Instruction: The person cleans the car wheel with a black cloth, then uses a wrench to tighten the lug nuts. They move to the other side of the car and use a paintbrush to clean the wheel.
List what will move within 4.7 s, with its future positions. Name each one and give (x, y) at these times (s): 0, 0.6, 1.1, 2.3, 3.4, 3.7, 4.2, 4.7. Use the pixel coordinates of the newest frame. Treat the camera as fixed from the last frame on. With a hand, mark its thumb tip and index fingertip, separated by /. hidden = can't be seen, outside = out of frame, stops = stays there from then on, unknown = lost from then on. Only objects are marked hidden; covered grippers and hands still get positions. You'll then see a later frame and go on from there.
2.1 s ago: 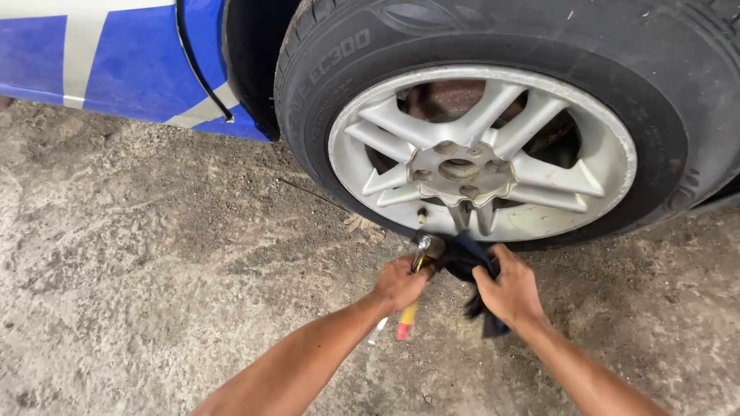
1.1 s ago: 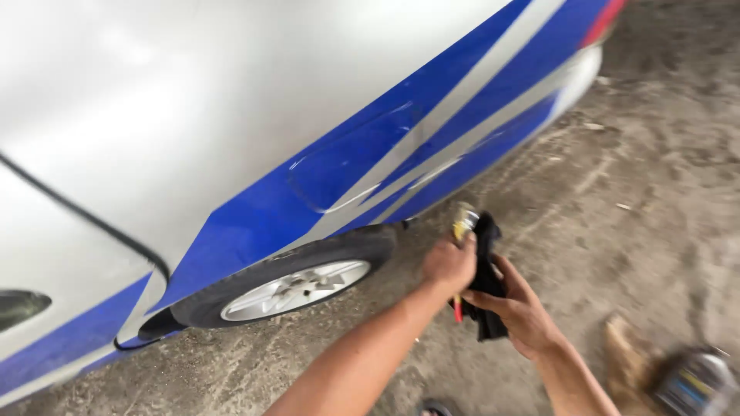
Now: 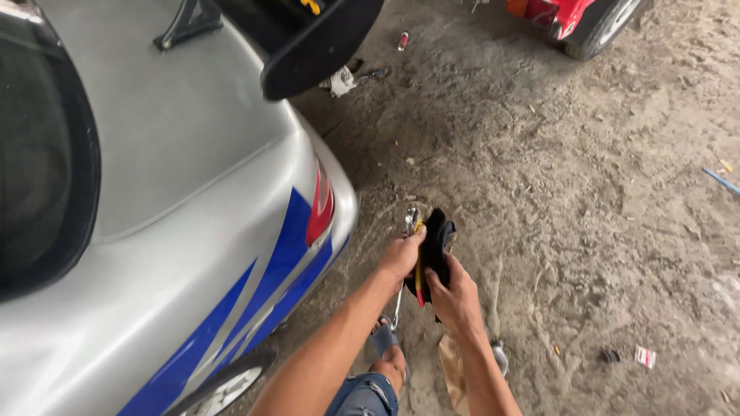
yellow paintbrush with red tip: (419, 259) (444, 75) outside outside outside outside outside outside
metal wrench: (404, 270) (434, 104) (403, 24) outside outside outside outside outside
black cloth: (435, 254) (455, 60) outside outside outside outside outside outside
left hand: (433, 227)/(421, 247) (446, 52)/(450, 72) outside outside outside outside outside outside
right hand: (425, 270)/(429, 259) (444, 64)/(447, 73) outside outside outside outside outside outside

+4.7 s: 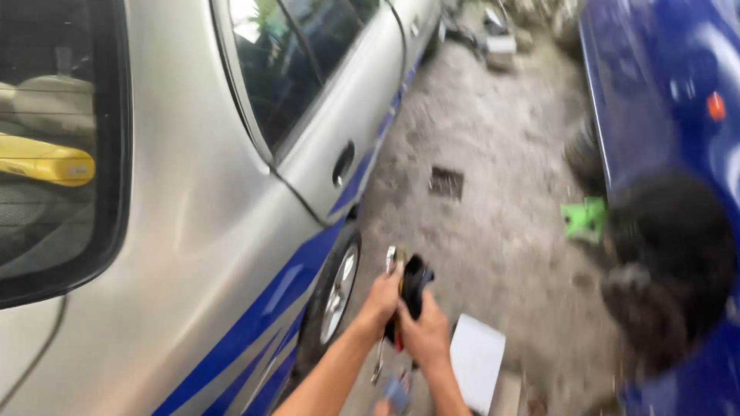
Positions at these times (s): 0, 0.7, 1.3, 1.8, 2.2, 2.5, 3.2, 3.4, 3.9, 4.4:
yellow paintbrush with red tip: (399, 298) (413, 187) (414, 141) (404, 203) (371, 272) (366, 294) (363, 305) (367, 300) stops
metal wrench: (384, 314) (402, 191) (403, 156) (401, 214) (370, 286) (368, 307) (375, 317) (375, 318) stops
black cloth: (413, 291) (446, 120) (449, 75) (437, 164) (382, 261) (376, 286) (384, 310) (386, 319) stops
left hand: (400, 264)/(412, 274) (403, 154)/(411, 168) (396, 125)/(405, 140) (392, 199)/(398, 209) (363, 280)/(369, 279) (358, 303)/(363, 303) (367, 309)/(360, 316) (372, 303)/(366, 308) (366, 313)/(361, 307) (360, 314)/(349, 302)
right hand: (399, 304)/(411, 303) (412, 183)/(421, 186) (416, 150)/(415, 149) (411, 208)/(406, 207) (375, 273)/(376, 275) (371, 295)/(370, 298) (368, 306)/(365, 304) (374, 297)/(370, 302) (367, 300)/(362, 293) (366, 290)/(363, 291)

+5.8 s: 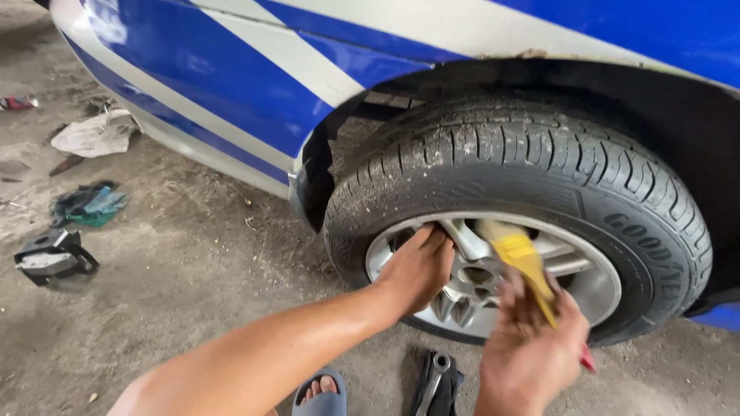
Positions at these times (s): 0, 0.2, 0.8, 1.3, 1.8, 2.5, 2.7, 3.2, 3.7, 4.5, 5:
yellow paintbrush with red tip: (533, 277) (537, 282) (534, 282) (562, 296) (506, 268) (502, 289) (513, 288) (511, 290) (551, 301) (532, 290) (495, 282)
left hand: (429, 264)/(443, 243) (432, 270)/(448, 239) (432, 273)/(444, 245) (435, 272)/(439, 252) (435, 279)/(443, 248) (409, 277)/(426, 259) (420, 278)/(437, 249) (432, 279)/(450, 247) (427, 279)/(446, 243) (433, 273)/(443, 243) (427, 271)/(446, 237)
right hand: (564, 298)/(545, 280) (573, 309)/(547, 286) (556, 309)/(520, 274) (572, 325)/(552, 288) (531, 284)/(515, 263) (532, 293)/(513, 284) (550, 302)/(524, 286) (498, 298)/(510, 281) (556, 304)/(554, 291) (542, 292)/(538, 278) (504, 286)/(493, 273)

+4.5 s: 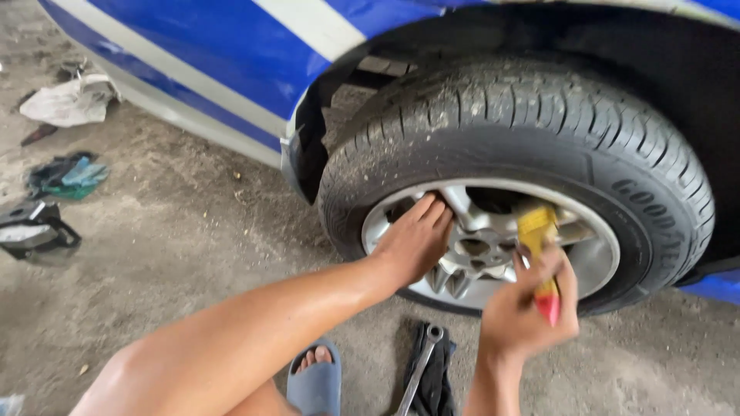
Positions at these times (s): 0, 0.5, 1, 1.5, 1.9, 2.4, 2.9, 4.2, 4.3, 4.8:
yellow paintbrush with red tip: (541, 257) (503, 249) (482, 247) (491, 255) (516, 263) (475, 252) (568, 265) (592, 271) (559, 255) (533, 242)
left hand: (433, 244)/(445, 213) (428, 242)/(448, 208) (428, 252)/(444, 216) (435, 254)/(455, 211) (402, 248)/(448, 223) (439, 251)/(451, 216) (436, 236)/(447, 214) (422, 252)/(454, 217) (433, 237)/(445, 214) (433, 245)/(454, 210)
right hand: (552, 258)/(547, 245) (513, 253)/(500, 241) (459, 257)/(462, 240) (475, 264)/(482, 249) (510, 266)/(514, 257) (455, 267)/(456, 244) (604, 288)/(582, 265) (616, 302)/(608, 283) (580, 276)/(571, 255) (556, 261)/(542, 247)

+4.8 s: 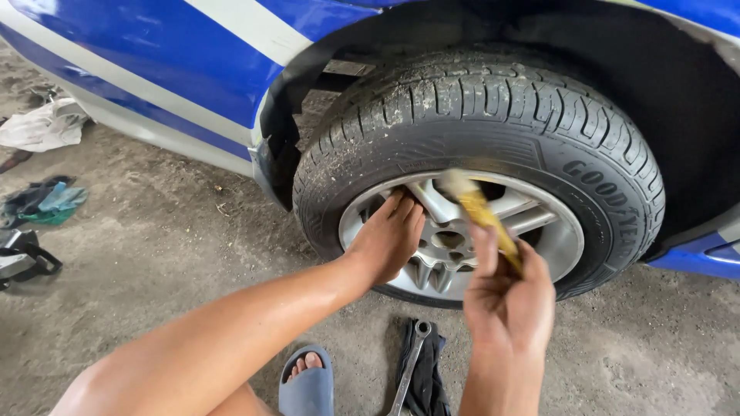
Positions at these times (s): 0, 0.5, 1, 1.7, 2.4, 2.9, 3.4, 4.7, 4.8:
yellow paintbrush with red tip: (491, 229) (509, 262) (513, 276) (510, 278) (527, 280) (536, 284) (537, 271) stops
left hand: (405, 241)/(423, 205) (401, 239)/(415, 216) stops
right hand: (514, 245)/(501, 233) (506, 267)/(512, 252) (492, 284)/(497, 274) (499, 288)/(507, 277) (532, 288)/(535, 274) (529, 286)/(526, 272) (552, 276)/(542, 266) (539, 273)/(533, 265) (546, 277)/(545, 266)

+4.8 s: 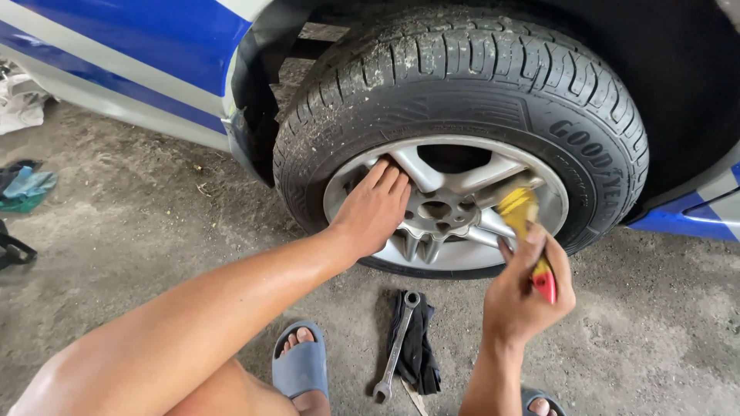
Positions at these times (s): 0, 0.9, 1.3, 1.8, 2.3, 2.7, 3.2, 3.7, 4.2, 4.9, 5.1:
yellow paintbrush with red tip: (527, 233) (519, 242) (514, 248) (559, 243) (539, 235) (545, 238) (552, 233) (516, 237) (528, 257) (538, 246) (548, 241)
right hand: (533, 235)/(532, 226) (531, 239)/(518, 233) (504, 265)/(504, 246) (541, 253)/(545, 236) (519, 248)/(527, 230) (551, 239)/(555, 228) (579, 237)/(569, 233) (511, 252)/(518, 238) (544, 263)/(541, 255) (544, 241)/(542, 232) (562, 241)/(558, 232)

